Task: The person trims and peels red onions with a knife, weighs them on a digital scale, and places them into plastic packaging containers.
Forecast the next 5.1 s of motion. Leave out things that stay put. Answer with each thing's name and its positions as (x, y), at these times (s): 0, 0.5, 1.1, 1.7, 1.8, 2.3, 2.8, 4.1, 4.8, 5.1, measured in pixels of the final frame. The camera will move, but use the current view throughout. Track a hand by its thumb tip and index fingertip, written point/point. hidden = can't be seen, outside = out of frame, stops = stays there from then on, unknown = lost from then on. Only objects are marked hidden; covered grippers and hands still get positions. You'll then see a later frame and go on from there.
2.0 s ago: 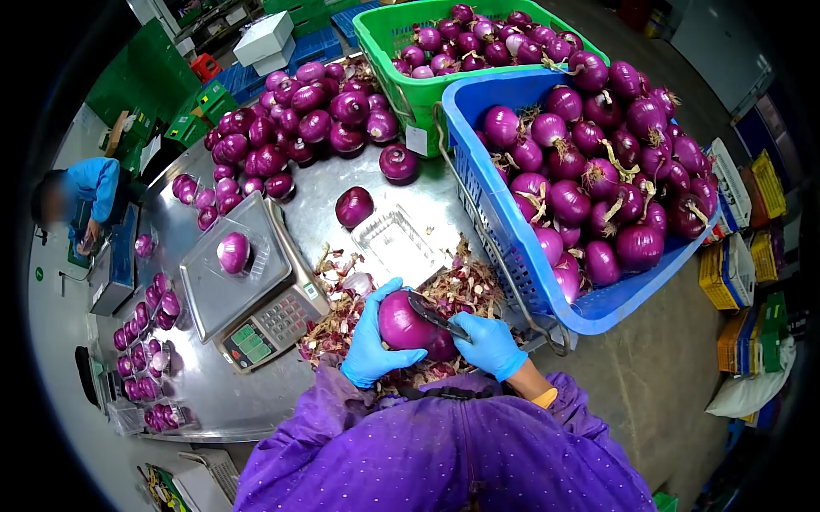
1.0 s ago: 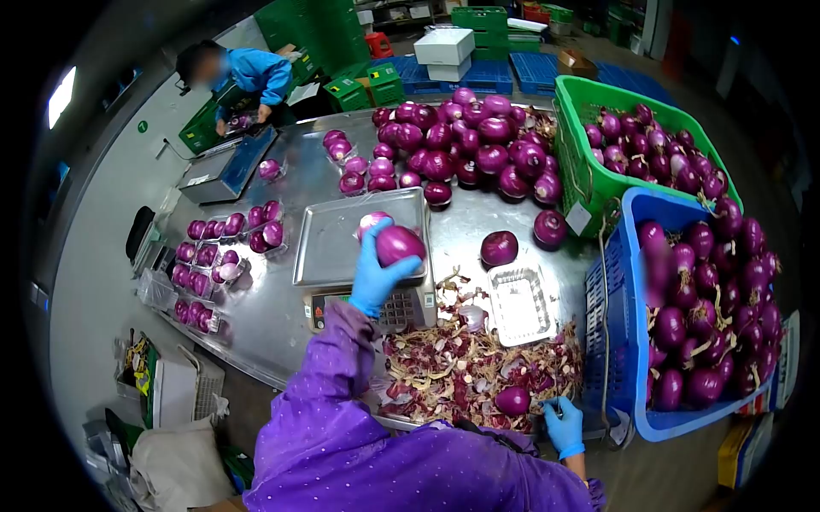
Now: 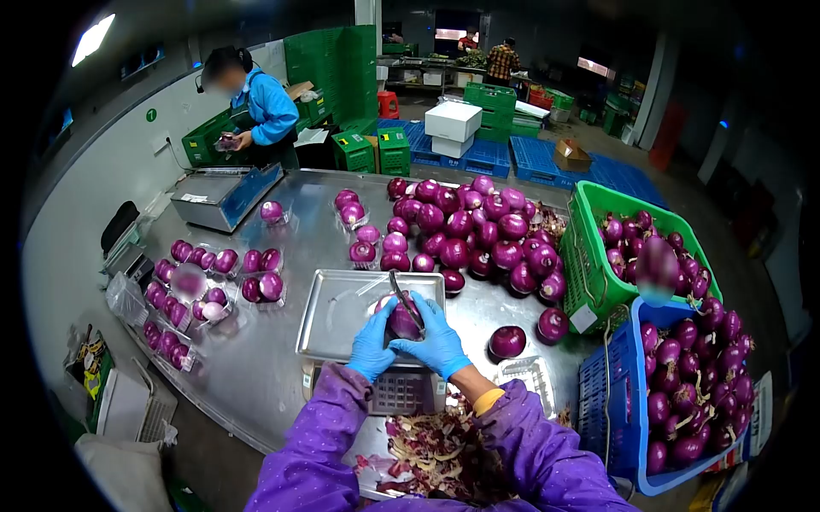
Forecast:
knife: (406, 305) (423, 294) (396, 314) (370, 334) (336, 387) (338, 426) (522, 414) (546, 457) hidden hidden
red onion: (405, 320) (410, 316) (402, 318) (339, 361) (308, 395) (291, 429) (267, 320) stops
red onion: (386, 306) (397, 307) (384, 297) (316, 342) (290, 376) (273, 410) (243, 323) stops
clear plastic tray: (402, 322) (402, 322) (392, 313) (328, 357) (300, 390) (286, 421) (253, 324) stops
clear plastic tray: (527, 381) (527, 381) (527, 381) (527, 381) (527, 381) (527, 381) (527, 381) (411, 328) stops
left hand: (400, 340)/(392, 300) (399, 319)/(404, 286) (381, 297)/(366, 271) (305, 343)/(290, 328) (276, 374)/(262, 360) (307, 428)/(276, 406) (321, 270)/(311, 251) (466, 335)/(459, 314) (740, 372)/(731, 343) (726, 383)/(728, 341)
right hand: (395, 342)/(416, 294) (408, 328)/(411, 293) (427, 309)/(434, 298) (356, 365)/(364, 337) (327, 405)/(330, 370) (341, 441)/(329, 423) (505, 428)/(500, 417) (542, 475)/(540, 467) (537, 485)/(536, 473) (549, 484)/(554, 468)

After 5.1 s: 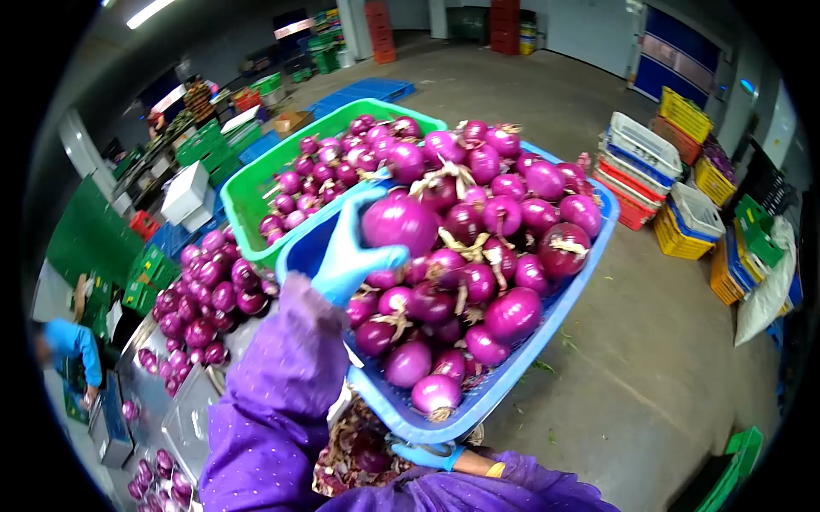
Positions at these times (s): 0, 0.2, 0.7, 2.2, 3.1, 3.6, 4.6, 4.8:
knife: hidden hidden (344, 431) (366, 455) (327, 447) (410, 446) (387, 448) (381, 443)
red onion: (400, 227) (299, 367) (311, 431) (337, 451) (311, 458) (309, 461) (192, 426) (192, 426)
left hand: (407, 255)/(384, 196) (280, 398)/(283, 330) (329, 462)/(292, 406) (305, 446)/(347, 442) (335, 475)/(282, 440) (330, 481)/(280, 440) (188, 378)/(170, 356) (279, 308)/(270, 265)
right hand: (394, 450)/(389, 432) (384, 453)/(372, 446) (355, 444)/(348, 437) (346, 461)/(341, 426) (345, 459)/(346, 451) (401, 453)/(405, 448) (392, 459)/(397, 454) (385, 455)/(389, 451)

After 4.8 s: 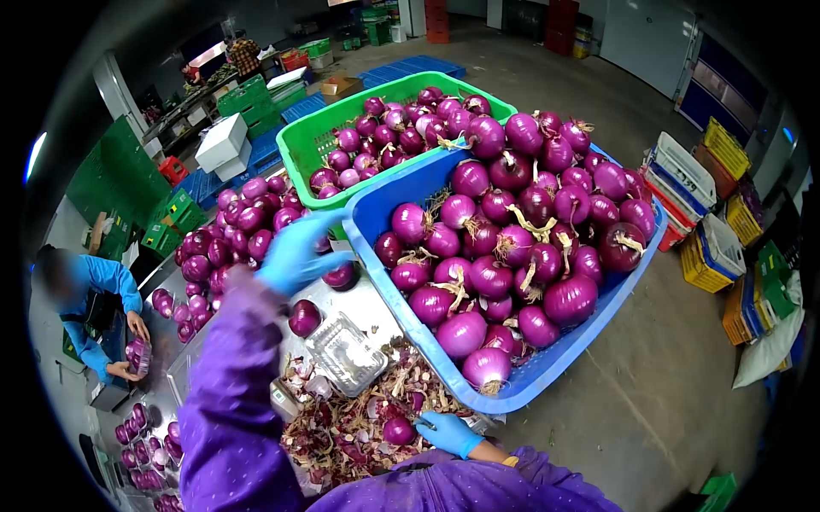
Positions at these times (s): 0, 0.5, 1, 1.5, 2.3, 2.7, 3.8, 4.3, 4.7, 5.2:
knife: (413, 415) (428, 412) (371, 385) (423, 418) (364, 413) (372, 414) (439, 420) (365, 404) (387, 409) (268, 368)
red onion: (410, 223) (419, 212) (328, 381) (329, 402) (344, 418) (358, 417) (340, 424) (347, 444) (210, 370) (210, 369)
left hand: (349, 257)/(347, 210) (431, 238)/(422, 191) (326, 399)/(318, 359) (333, 428)/(311, 371) (351, 428)/(335, 392) (375, 429)/(350, 397) (336, 436)/(334, 399) (330, 443)/(343, 425) (219, 367)/(194, 362) (226, 385)/(187, 363)
right hand: (415, 427)/(418, 424) (424, 421)/(426, 417) (379, 402)/(374, 390) (416, 420)/(413, 414) (384, 426)/(377, 411) (398, 430)/(395, 419) (432, 424)/(434, 421) (348, 430)/(350, 428) (373, 414)/(377, 417) (266, 400)/(267, 372)

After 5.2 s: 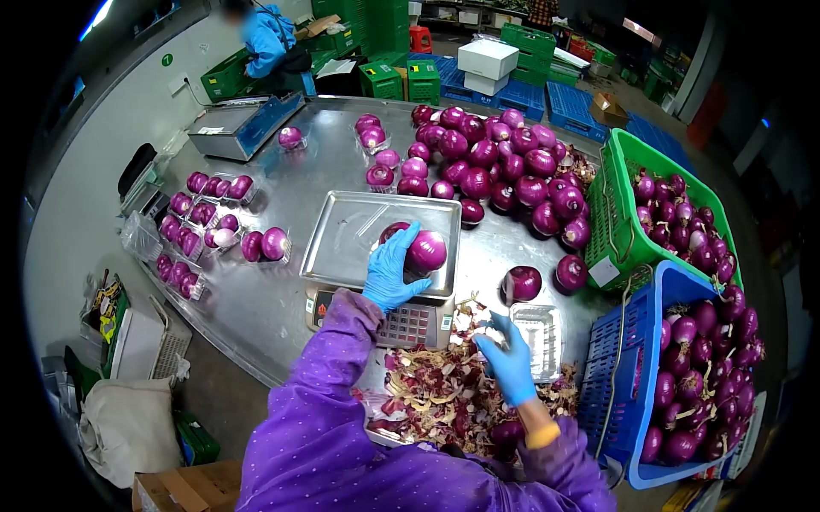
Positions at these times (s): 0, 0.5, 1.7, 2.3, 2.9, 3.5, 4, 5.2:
knife: (507, 314) (438, 229) (475, 224) (393, 262) (315, 345) (416, 342) (513, 380) (513, 421)
red onion: (396, 238) (403, 239) (398, 227) (327, 265) (256, 333) (267, 216) (302, 180) (302, 180)
red onion: (427, 251) (424, 248) (416, 254) (358, 291) (283, 344) (285, 220) (324, 170) (324, 170)
clear plastic tray: (407, 251) (412, 254) (411, 249) (350, 285) (274, 344) (278, 225) (315, 181) (315, 181)
clear plastic tray: (537, 340) (537, 340) (537, 340) (537, 340) (537, 340) (537, 340) (537, 340) (402, 257)
left hand: (430, 281)/(416, 225) (400, 256)/(407, 218) (379, 214)/(380, 208) (302, 260)/(310, 259) (290, 339)/(248, 323) (293, 209)/(261, 200) (402, 179)/(404, 163) (408, 281)/(401, 278)
right hand: (479, 339)/(494, 313) (416, 262)/(434, 228) (451, 240)/(457, 238) (371, 277)/(382, 270) (302, 357)/(302, 350) (403, 355)/(396, 344) (496, 383)/(486, 379) (510, 421)/(508, 412)

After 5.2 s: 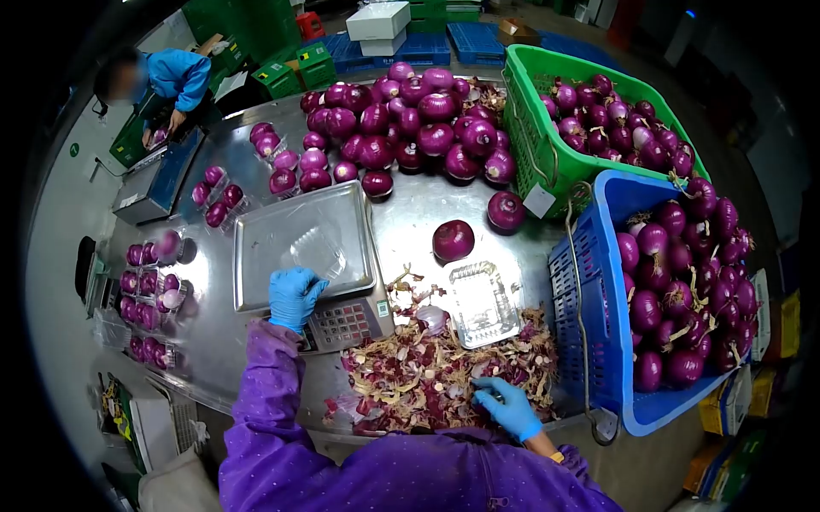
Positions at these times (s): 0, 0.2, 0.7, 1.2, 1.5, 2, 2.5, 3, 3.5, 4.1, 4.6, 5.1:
knife: (484, 390) (455, 388) (435, 389) stops
clear plastic tray: (315, 260) (313, 254) (309, 253) (309, 253) (309, 253) (309, 253) (289, 253) (190, 269) (193, 282) (228, 261) (221, 261) (227, 264)
dark red onion: (452, 241) (452, 241) (451, 239) (428, 221) (296, 237) (293, 234) (376, 297) (375, 383) (351, 391) (338, 402) (327, 407) (327, 407)
left hand: (324, 284)/(315, 284) (328, 292)/(320, 272) (435, 382)/(442, 348) (337, 392)/(332, 375) (352, 430)/(345, 413) (311, 422)/(304, 406) (287, 259)/(263, 234) (179, 286)/(174, 259) (179, 298)/(172, 271) (210, 274)/(206, 248) (203, 278)/(198, 258) (202, 279)/(198, 260)
right hand: (478, 394)/(475, 383) (456, 404)/(460, 383) (432, 256)/(460, 213) (404, 221)/(415, 200) (281, 265)/(276, 216) (277, 258)/(277, 212) (353, 307)/(372, 272) (362, 392)/(373, 353) (338, 399)/(351, 362) (325, 416)/(336, 378) (333, 368)/(339, 334) (343, 354)/(350, 325)

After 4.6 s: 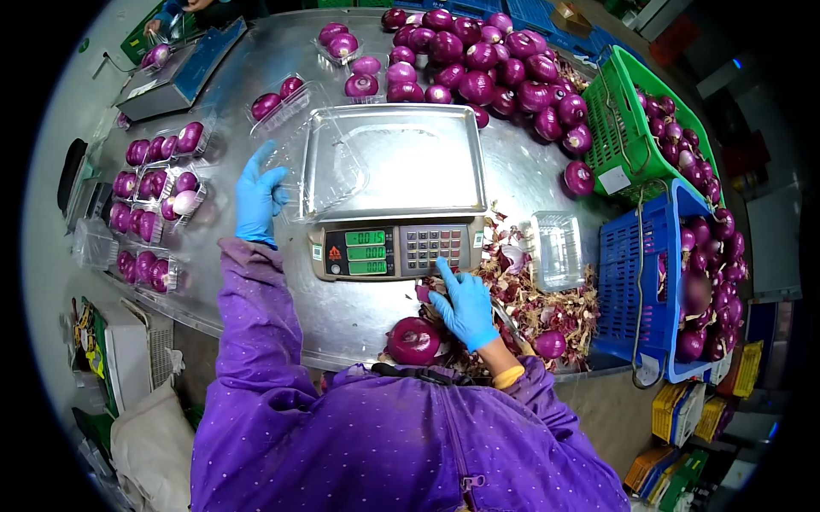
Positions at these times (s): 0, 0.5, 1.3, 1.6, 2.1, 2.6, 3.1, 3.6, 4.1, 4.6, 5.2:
clear plastic tray: (311, 151) (320, 156) (342, 124) (380, 161) (380, 159) (380, 159) (380, 159) (380, 162) (612, 170) (565, 145) (394, 150)
dark red onion: (414, 342) (414, 342) (414, 342) (403, 345) (436, 332) (390, 334) (391, 337) (381, 332) (382, 335) (384, 334) (311, 170)
left hand: (283, 169)/(273, 143) (284, 169)/(274, 145) (335, 159)/(301, 144) (366, 171)/(321, 161) (290, 223)/(280, 199) (388, 319)/(400, 308) (405, 356)/(396, 313) (392, 355)/(380, 303) (390, 350)/(379, 304) (393, 353)/(385, 308) (318, 193)/(293, 122)
right hand: (430, 297)/(444, 259) (433, 282)/(446, 252) (428, 301)/(439, 271) (397, 364)/(397, 309) (435, 350)/(439, 295) (438, 296)/(449, 261) (436, 276)/(446, 250) (406, 187)/(408, 182) (615, 239)/(610, 238) (571, 215)/(572, 219) (424, 179)/(430, 173)

